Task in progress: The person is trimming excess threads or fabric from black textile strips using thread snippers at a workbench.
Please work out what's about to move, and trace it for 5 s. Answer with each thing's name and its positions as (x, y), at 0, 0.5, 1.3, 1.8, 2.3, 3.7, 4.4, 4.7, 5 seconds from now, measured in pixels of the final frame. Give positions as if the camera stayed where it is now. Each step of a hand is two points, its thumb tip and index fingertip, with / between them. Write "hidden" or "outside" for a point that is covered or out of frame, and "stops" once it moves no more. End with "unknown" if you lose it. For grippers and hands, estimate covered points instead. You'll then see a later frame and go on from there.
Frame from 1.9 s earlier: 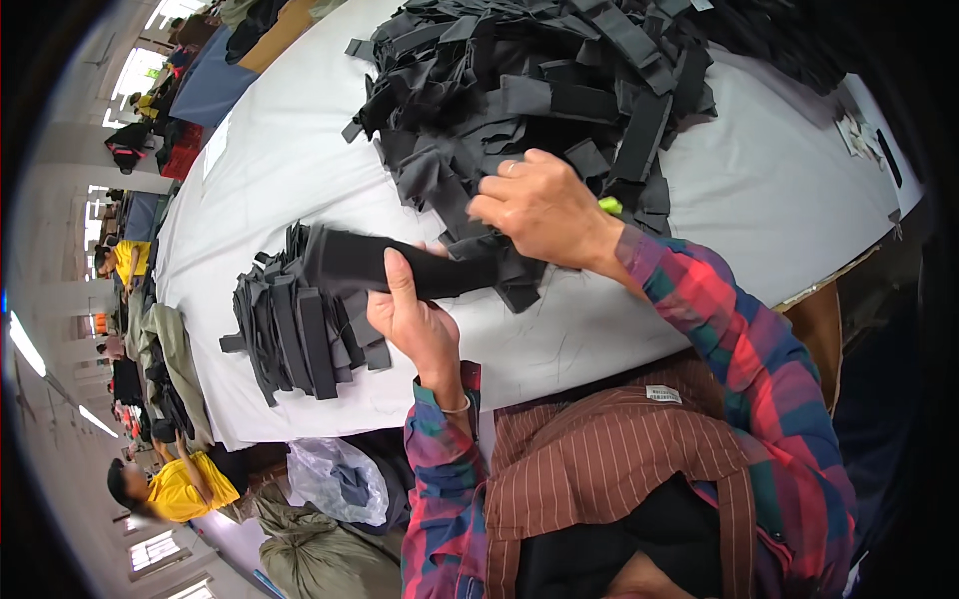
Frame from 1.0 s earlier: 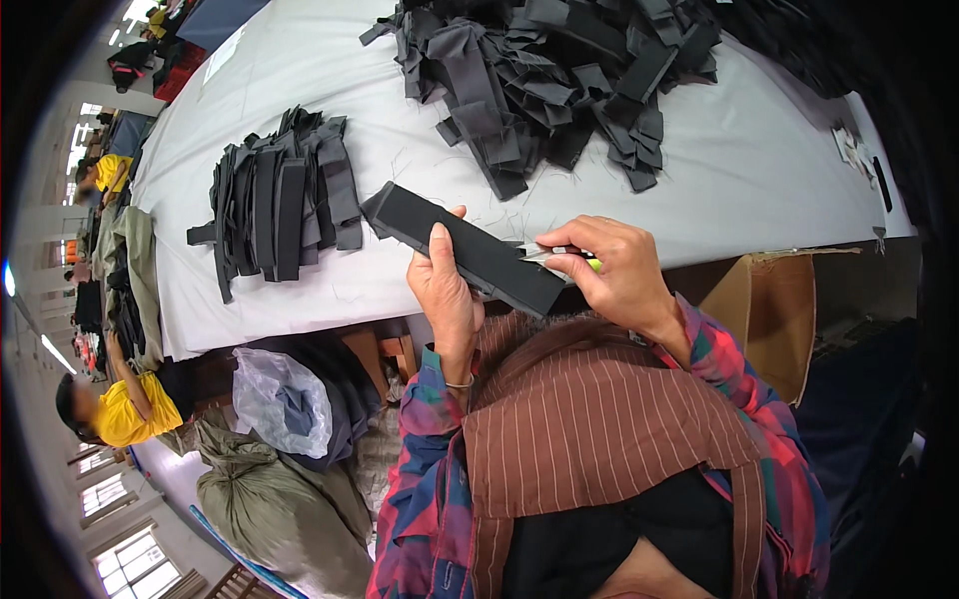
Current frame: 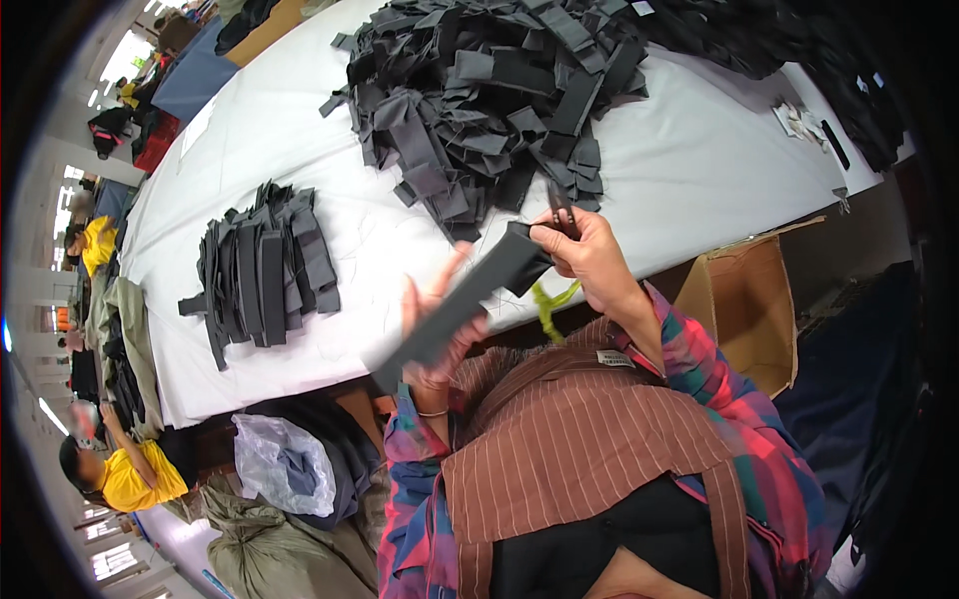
black fabric strip: (462, 304) (455, 230) (437, 247) (442, 251) (458, 249) (487, 277) (470, 278) (443, 263) (448, 268)
thread snippers with green ribbon: (562, 213) (547, 268) (497, 256) (502, 256) (498, 271) (505, 221) (507, 230) (497, 315) (506, 307)
left hand: (425, 284)/(466, 250) (476, 301)/(491, 241) (472, 285)/(472, 252) (477, 287)/(477, 255) (498, 297)/(501, 279) (512, 327)/(513, 291) (494, 314)/(495, 282) (481, 298)/(468, 259) (483, 298)/(467, 262)
right hand: (530, 233)/(533, 234) (513, 285)/(522, 288) (499, 260)/(483, 244) (507, 259)/(492, 244) (501, 277)/(497, 261) (504, 225)/(505, 211) (504, 241)/(497, 220) (501, 316)/(487, 300) (506, 317)/(500, 296)

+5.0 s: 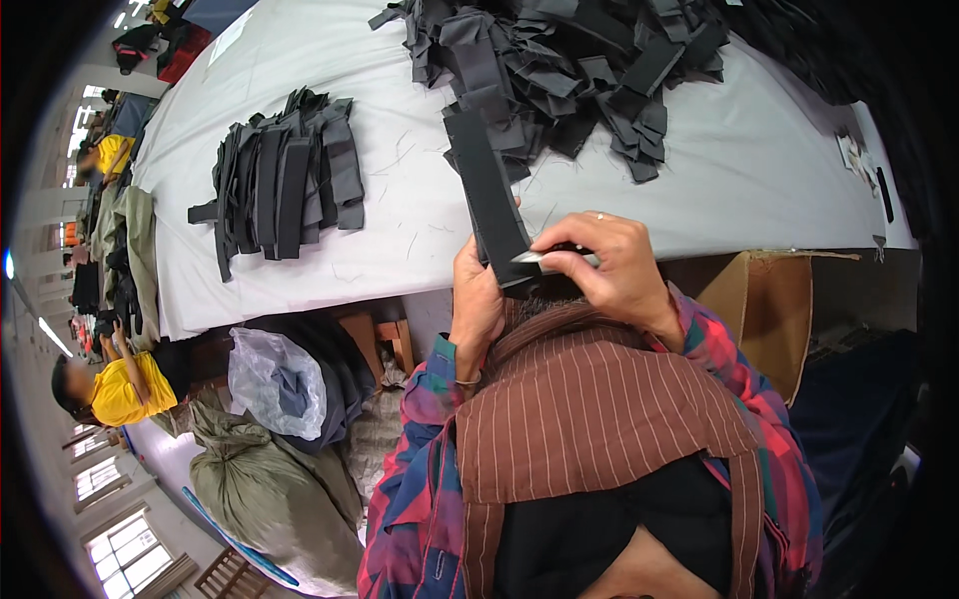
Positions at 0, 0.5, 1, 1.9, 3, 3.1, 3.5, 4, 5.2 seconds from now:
black fabric strip: (490, 202) (532, 238) (513, 234) (523, 231) (521, 236) (521, 238) (518, 216) (508, 214) (443, 210)
thread snippers with green ribbon: (550, 256) (584, 174) (569, 204) (563, 240) (562, 229) (562, 223) (565, 216) (542, 248) (540, 221)
left hand: (524, 241)/(511, 200) (529, 286)/(531, 261) (502, 246)/(507, 241) (506, 240)/(509, 232) (520, 258)/(509, 247) (520, 258)/(508, 246) (487, 262)/(485, 250) (490, 262)/(478, 265) (453, 245)/(437, 255)
right hand: (548, 266)/(546, 243) (553, 187)/(551, 187) (548, 222)/(554, 191) (564, 250)/(560, 230) (561, 233)/(562, 220) (561, 229)/(563, 216) (553, 229)/(551, 201) (541, 257)/(537, 236) (523, 225)/(531, 210)

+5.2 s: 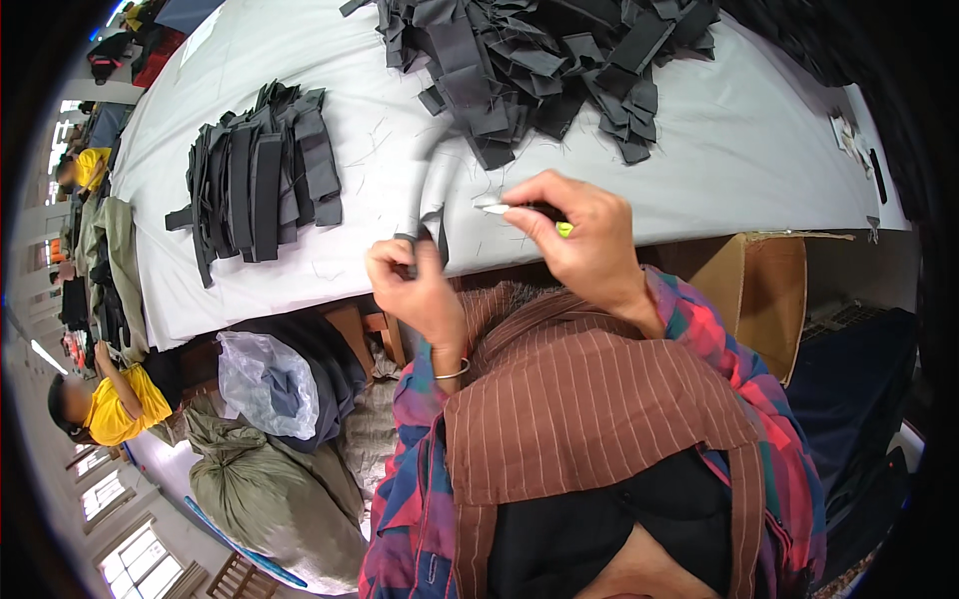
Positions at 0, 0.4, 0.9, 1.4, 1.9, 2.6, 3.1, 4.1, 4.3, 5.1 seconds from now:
black fabric strip: (424, 202) (454, 222) (447, 201) (445, 199) (473, 208) (458, 203) (473, 214) (523, 257) (524, 257) (511, 260)
thread snippers with green ribbon: (527, 211) (530, 229) (547, 243) (528, 241) (541, 233) (535, 251) (549, 237) (568, 196) (561, 198) (573, 206)
left hand: (436, 238)/(420, 250) (475, 239)/(489, 225) (493, 249)/(489, 231) (497, 247)/(486, 218) (490, 251)/(497, 219) (488, 233)/(482, 218) (482, 231)/(478, 205) (488, 220)/(509, 205) (491, 220)/(512, 205) (482, 222)/(488, 186)
right hand: (510, 215)/(517, 199) (522, 252)/(509, 208) (532, 259)/(518, 239) (523, 251)/(525, 234) (526, 245)/(521, 230) (536, 259)/(536, 244) (546, 245)/(534, 220) (564, 204)/(558, 181) (556, 204)/(548, 186) (562, 214)/(549, 199)

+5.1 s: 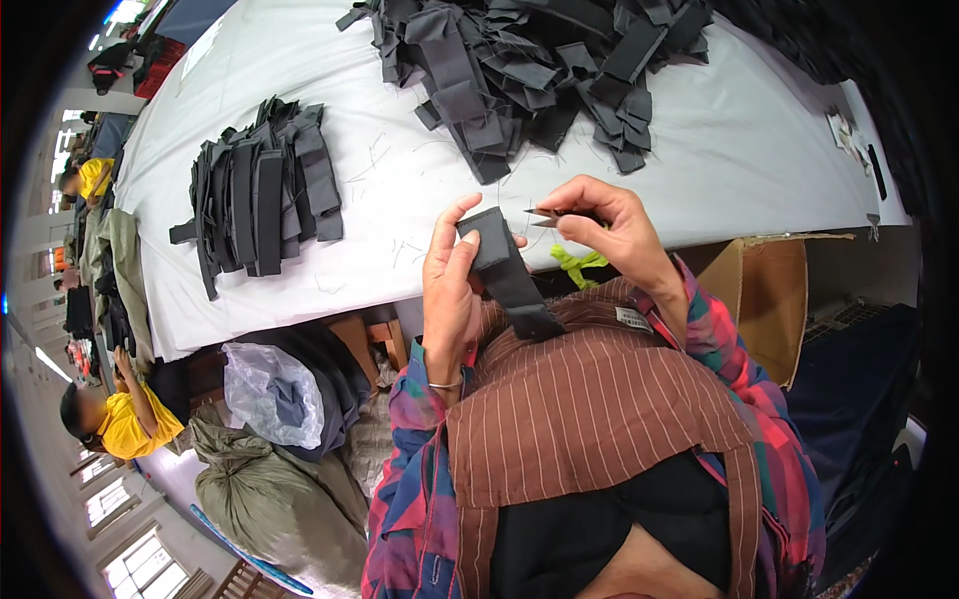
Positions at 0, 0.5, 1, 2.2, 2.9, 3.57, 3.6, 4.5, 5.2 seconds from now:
black fabric strip: (506, 273) (523, 268) (502, 267) (508, 264) (514, 264) (512, 263) (512, 263) (541, 262) (502, 259)
thread snippers with green ribbon: (565, 219) (549, 213) (560, 188) (523, 231) (549, 209) (528, 225) (527, 225) (563, 212) (577, 223)
left hand: (477, 236)/(482, 200) (515, 276)/(505, 208) (477, 226)/(492, 216) (461, 221)/(484, 217) (461, 223)/(493, 213) (458, 220)/(486, 212) (458, 221)/(486, 212) (537, 252)/(524, 218) (483, 270)/(501, 259)
right hand: (554, 227)/(542, 212) (529, 223)/(534, 220) (534, 194)/(533, 185) (529, 232)/(507, 213) (551, 221)/(505, 213) (536, 230)/(525, 212) (535, 230)/(524, 212) (534, 232)/(522, 213) (547, 245)/(528, 238)

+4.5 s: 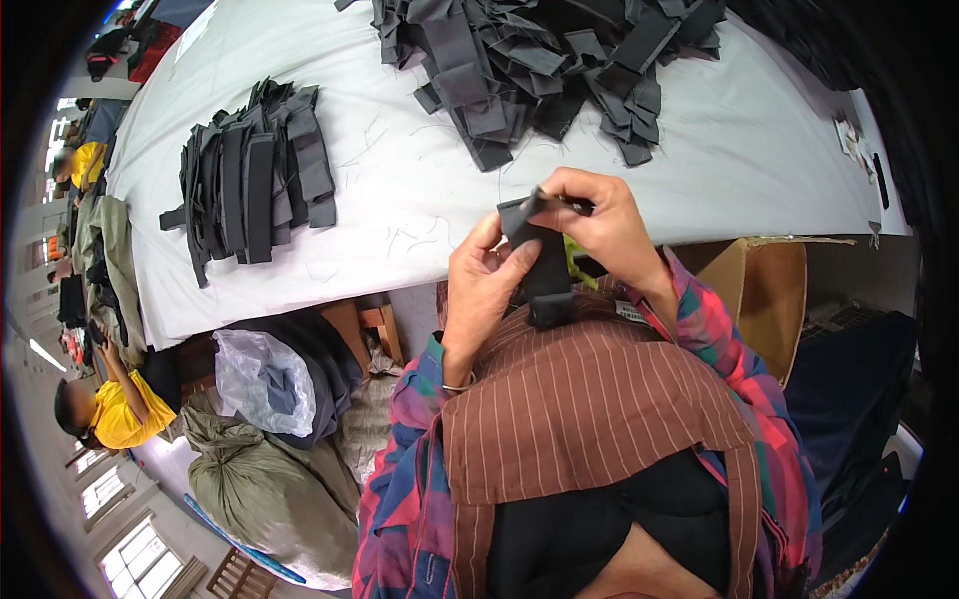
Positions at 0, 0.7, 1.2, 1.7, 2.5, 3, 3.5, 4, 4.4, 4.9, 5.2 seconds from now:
black fabric strip: (544, 255) (503, 249) (493, 249) (485, 228) (476, 231) (461, 242) (454, 239) (457, 240) stops
thread snippers with green ribbon: (569, 204) (583, 216) (561, 263) (575, 317) (542, 285) (560, 259) (567, 237) (554, 232) stops
left hand: (539, 244)/(527, 207) (482, 260)/(503, 250) (489, 252)/(442, 237) (439, 239)/(459, 216) (458, 223)/(448, 212) (476, 262)/(460, 211) (491, 262)/(445, 202) (498, 268)/(457, 208) (500, 269)/(472, 219) stops
right hand: (538, 222)/(526, 203) (551, 237)/(531, 229) (537, 275)/(519, 266) (569, 307)/(547, 300) (561, 274)/(555, 269) (572, 256)/(544, 241) (558, 242)/(556, 227) (557, 243)/(559, 229) stops

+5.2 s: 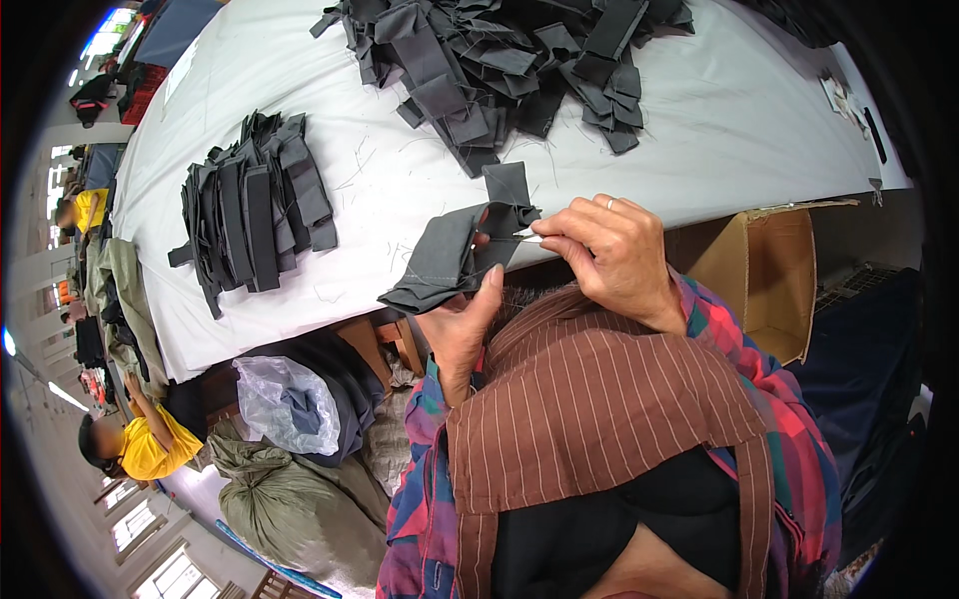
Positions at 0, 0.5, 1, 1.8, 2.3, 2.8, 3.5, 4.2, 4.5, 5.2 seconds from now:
black fabric strip: (456, 247) (456, 247) (458, 247) (479, 238) (499, 254) (515, 257) (516, 267) (505, 284) stops
thread snippers with green ribbon: (542, 235) (585, 238) (624, 242) (546, 217) (517, 198) (508, 195) (504, 176) (537, 203) (552, 169) (540, 200)
left hand: (500, 270)/(460, 225) (499, 270)/(458, 228) (499, 268)/(461, 230) (448, 236)/(465, 212) (484, 237)/(479, 230) (507, 245)/(470, 199) (509, 256)/(482, 201) (498, 261)/(503, 222) (502, 263)/(505, 225) (510, 261)/(506, 229)
right hand: (548, 243)/(552, 232) (534, 242)/(522, 230) (531, 245)/(516, 228) (547, 224)/(533, 207) (529, 201)/(514, 185) (517, 197)/(503, 183) (519, 181)/(513, 166) (516, 222)/(522, 219) (531, 191)/(540, 192) (525, 216)/(528, 204)

